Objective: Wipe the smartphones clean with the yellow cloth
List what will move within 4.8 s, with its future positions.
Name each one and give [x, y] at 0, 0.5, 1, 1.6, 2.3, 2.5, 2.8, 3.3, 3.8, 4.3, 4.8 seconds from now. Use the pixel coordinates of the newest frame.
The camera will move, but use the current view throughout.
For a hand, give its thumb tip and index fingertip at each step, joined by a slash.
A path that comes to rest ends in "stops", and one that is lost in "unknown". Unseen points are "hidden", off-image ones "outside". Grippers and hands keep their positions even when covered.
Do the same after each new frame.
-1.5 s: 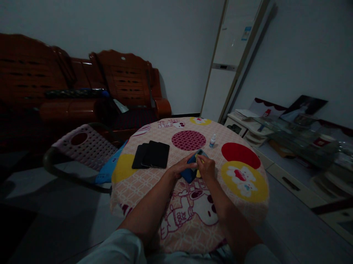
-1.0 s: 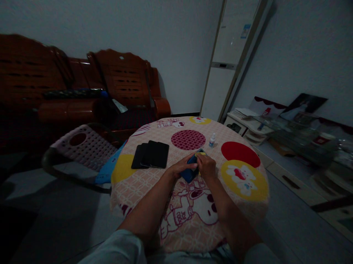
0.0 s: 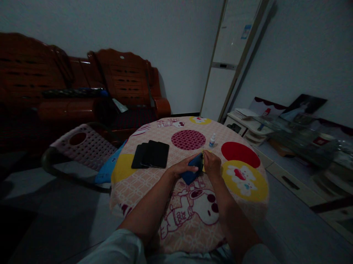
blue smartphone: [192, 169] [192, 166] [192, 164] [189, 160] [191, 163] [192, 164] [192, 165] [192, 166] [192, 165] [190, 161] [189, 159]
yellow cloth: [204, 164] [205, 165] [205, 165] [197, 168] [199, 168] [200, 168] [198, 168] [195, 168] [198, 169] [196, 172] [197, 177]
left hand: [198, 170]/[202, 154] [196, 165]/[200, 153] [194, 161]/[197, 150] [185, 149]/[192, 149] [187, 150]/[197, 153] [187, 150]/[198, 153] [187, 150]/[199, 153] [187, 149]/[200, 153] [186, 149]/[199, 152] [181, 147]/[194, 148] [178, 146]/[191, 146]
right hand: [205, 154]/[202, 151] [207, 155]/[203, 154] [208, 155]/[204, 154] [196, 158]/[192, 156] [199, 159]/[194, 156] [199, 158]/[195, 156] [196, 159]/[192, 156] [192, 162]/[187, 161] [195, 160]/[190, 157] [193, 162]/[189, 162] [191, 164]/[187, 162]

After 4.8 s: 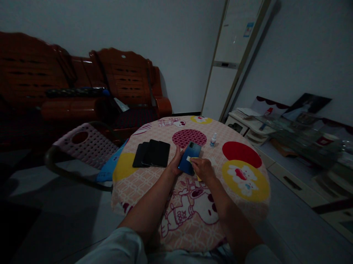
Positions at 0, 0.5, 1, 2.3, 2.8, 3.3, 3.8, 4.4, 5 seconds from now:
blue smartphone: [190, 158] [192, 157] [192, 157] [182, 152] [184, 151] [185, 152] [187, 153] [187, 153] [189, 156]
yellow cloth: [198, 176] [196, 176] [194, 174] [188, 159] [186, 162] [194, 176] [194, 176] [195, 174] [198, 168]
left hand: [179, 145]/[192, 145] [183, 146]/[196, 147] [183, 146]/[197, 147] [174, 148]/[184, 146] [176, 147]/[187, 147] [177, 146]/[183, 144] [181, 146]/[181, 142] [182, 147]/[182, 142] [186, 149]/[187, 150]
right hand: [192, 163]/[188, 162] [190, 163]/[186, 161] [190, 162]/[186, 158] [187, 165]/[183, 161] [183, 167]/[179, 166] [192, 162]/[188, 162] [191, 162]/[188, 162] [193, 160]/[190, 160] [197, 157]/[193, 154]

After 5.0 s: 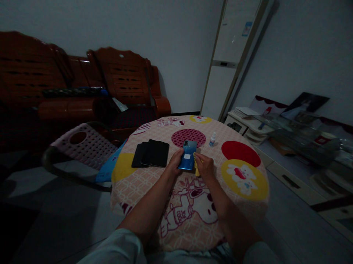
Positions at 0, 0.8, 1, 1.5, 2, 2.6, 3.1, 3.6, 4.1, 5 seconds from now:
yellow cloth: [197, 168] [192, 169] [195, 166] [195, 166] [196, 166] [198, 165] [203, 160] [194, 167] [190, 171] [192, 167]
left hand: [185, 149]/[186, 149] [182, 149]/[184, 149] [186, 151]/[188, 151] [186, 151]/[189, 151] [187, 151]/[189, 150] [187, 152]/[190, 151] [190, 154]/[192, 153] [186, 151]/[189, 152] [179, 149]/[185, 149] [181, 151]/[185, 148]
right hand: [196, 157]/[192, 153] [191, 159]/[187, 155] [195, 156]/[192, 152] [195, 156]/[193, 152] [196, 156]/[193, 151] [199, 154]/[197, 149] [207, 151]/[205, 146] [194, 157]/[191, 152] [189, 161]/[185, 157] [192, 159]/[188, 154]

